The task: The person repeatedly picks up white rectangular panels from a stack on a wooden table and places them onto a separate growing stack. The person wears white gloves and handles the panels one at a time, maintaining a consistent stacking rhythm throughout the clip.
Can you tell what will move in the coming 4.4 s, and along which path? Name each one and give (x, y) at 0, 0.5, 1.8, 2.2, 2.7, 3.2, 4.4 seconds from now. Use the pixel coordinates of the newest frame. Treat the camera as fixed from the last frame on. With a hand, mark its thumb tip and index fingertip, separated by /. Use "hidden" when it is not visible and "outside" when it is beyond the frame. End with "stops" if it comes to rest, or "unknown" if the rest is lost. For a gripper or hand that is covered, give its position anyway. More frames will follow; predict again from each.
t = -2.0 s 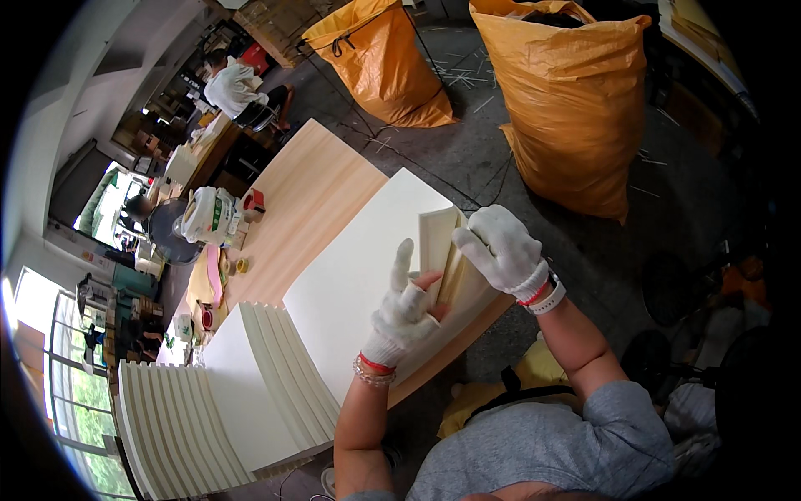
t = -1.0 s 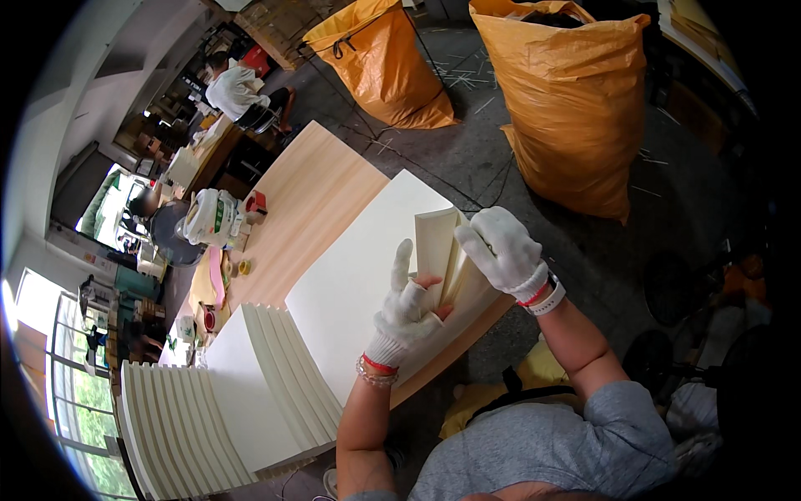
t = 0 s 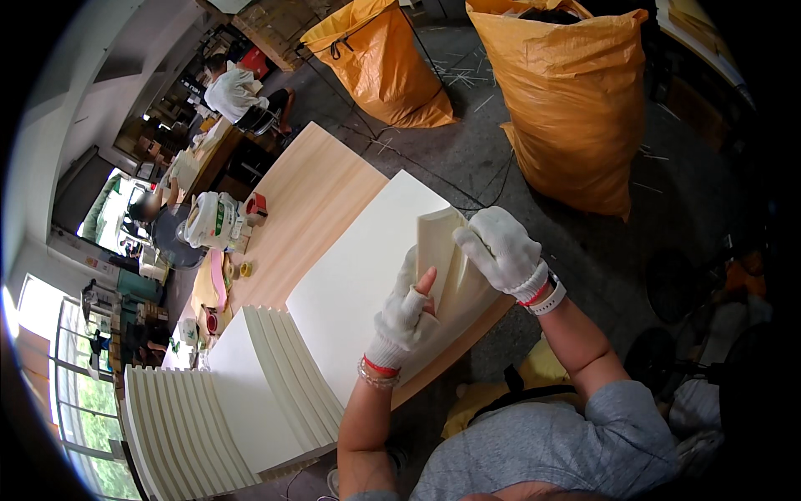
left hand: (430, 306)/(437, 271) (448, 310)/(436, 286) (443, 308)/(440, 281) (441, 308)/(443, 279) (446, 308)/(446, 279) (436, 306)/(448, 283) (433, 304)/(444, 281)
right hand: (461, 234)/(478, 241) (466, 240)/(463, 233) (461, 235)/(477, 241) stops

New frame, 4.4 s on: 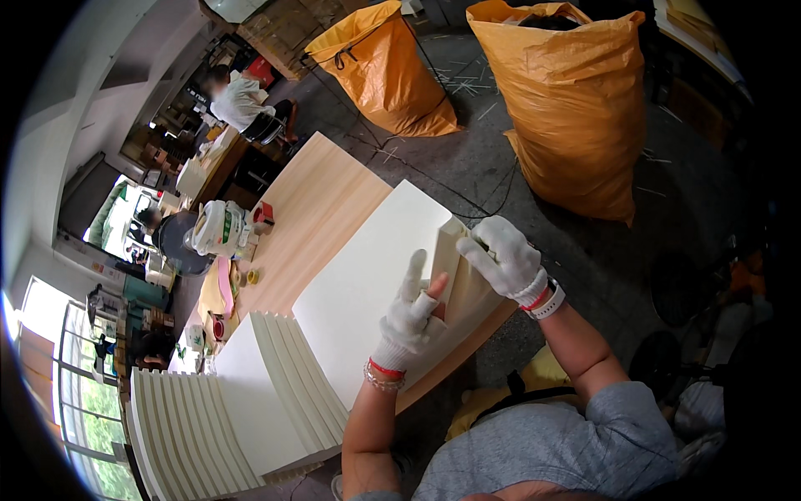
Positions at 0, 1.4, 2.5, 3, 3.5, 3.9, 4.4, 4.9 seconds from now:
batch of white paper sheets: (376, 286) (375, 286) (374, 285) (375, 285) (388, 284) (287, 280) (233, 340) (187, 257)
left hand: (436, 309)/(446, 286) (449, 313)/(446, 288) (442, 311)/(444, 284) (450, 316)/(443, 289) (457, 309)/(463, 276) (291, 355)/(243, 345) (209, 404)/(188, 403) (201, 398)/(152, 419)
right hand: (463, 244)/(479, 247) (464, 245)/(477, 246) (465, 248)/(477, 247) (467, 248)/(477, 246) (477, 302)/(463, 288) (450, 300)/(454, 291) (373, 405)/(358, 398) (312, 398)/(296, 364)

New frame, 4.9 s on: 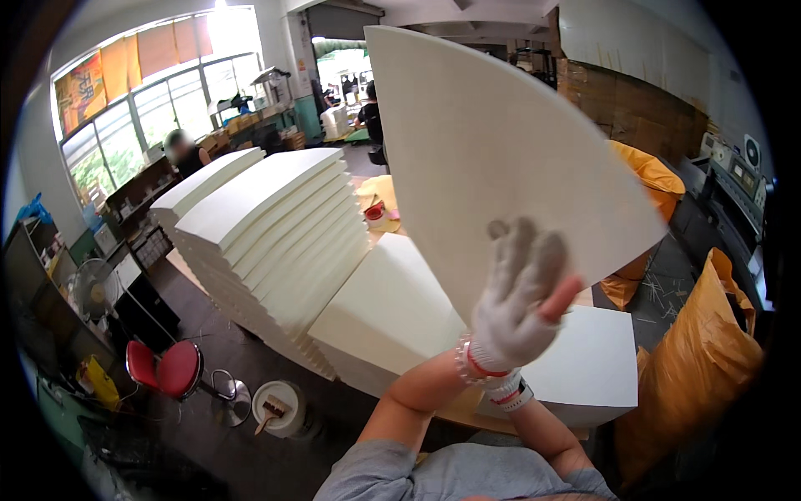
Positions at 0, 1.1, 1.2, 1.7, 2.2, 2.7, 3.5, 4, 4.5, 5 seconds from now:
batch of white paper sheets: (494, 175) (391, 296) (391, 296) (390, 295) (417, 303) stops
left hand: (537, 280)/(551, 250) (308, 352)/(309, 341) (308, 353)/(308, 342) (311, 346)/(309, 333) (298, 371)/(292, 356) outside outside outside (428, 450)/(426, 443) (546, 406)/(556, 400)
right hand: (464, 351)/(471, 319) (409, 390)/(424, 359) (409, 390)/(424, 359) (408, 392)/(423, 361) (438, 399)/(450, 369) (570, 398)/(566, 381) (552, 405)/(553, 385) (550, 406)/(554, 386) (620, 401)/(622, 393) (628, 384)/(627, 394)

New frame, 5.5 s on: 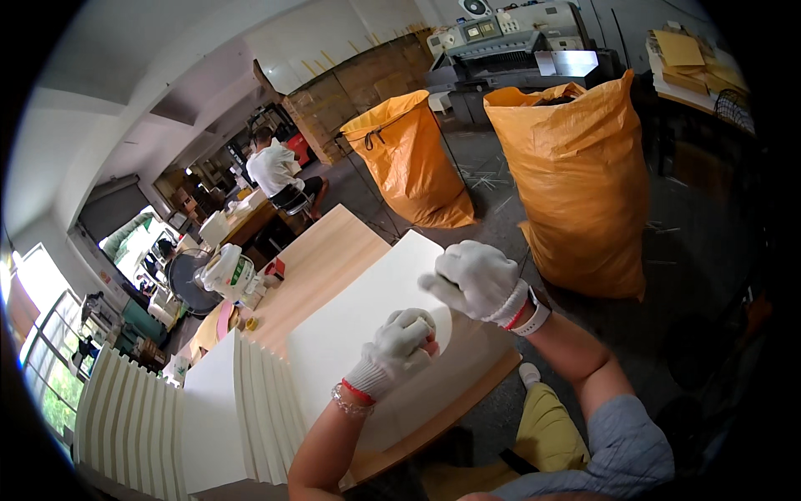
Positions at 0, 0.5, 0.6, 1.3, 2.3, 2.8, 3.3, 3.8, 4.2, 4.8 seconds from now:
left hand: (427, 344)/(424, 338) (435, 352)/(419, 333) (434, 351)/(421, 326) (426, 351)/(431, 315) stops
right hand: (428, 283)/(446, 278) (450, 263)/(459, 263) (449, 260)/(466, 268) (452, 259)/(471, 270) stops

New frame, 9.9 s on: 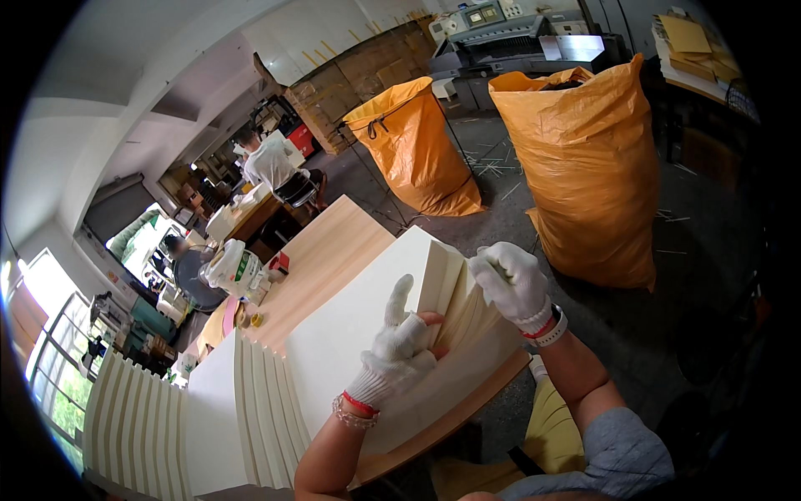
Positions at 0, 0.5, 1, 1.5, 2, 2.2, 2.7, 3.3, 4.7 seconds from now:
batch of white paper sheets: (368, 323) (370, 323) (369, 322) (360, 340) (331, 338) (230, 319) (197, 345) (134, 338) (201, 428)
left hand: (437, 353)/(439, 322) (437, 353)/(438, 324) (437, 348)/(438, 325) (433, 356)/(434, 323) (366, 328)/(351, 290) (237, 343)/(197, 315) (170, 346)/(150, 337) (118, 326)/(95, 316) (202, 489)/(192, 474)
right hand: (473, 265)/(482, 272) (475, 265)/(484, 271) (474, 265)/(485, 270) (476, 295)/(475, 284) (423, 370)/(415, 355) (362, 431)/(351, 417) (351, 453)/(333, 438) (316, 447)/(297, 411) (243, 481)/(248, 465)

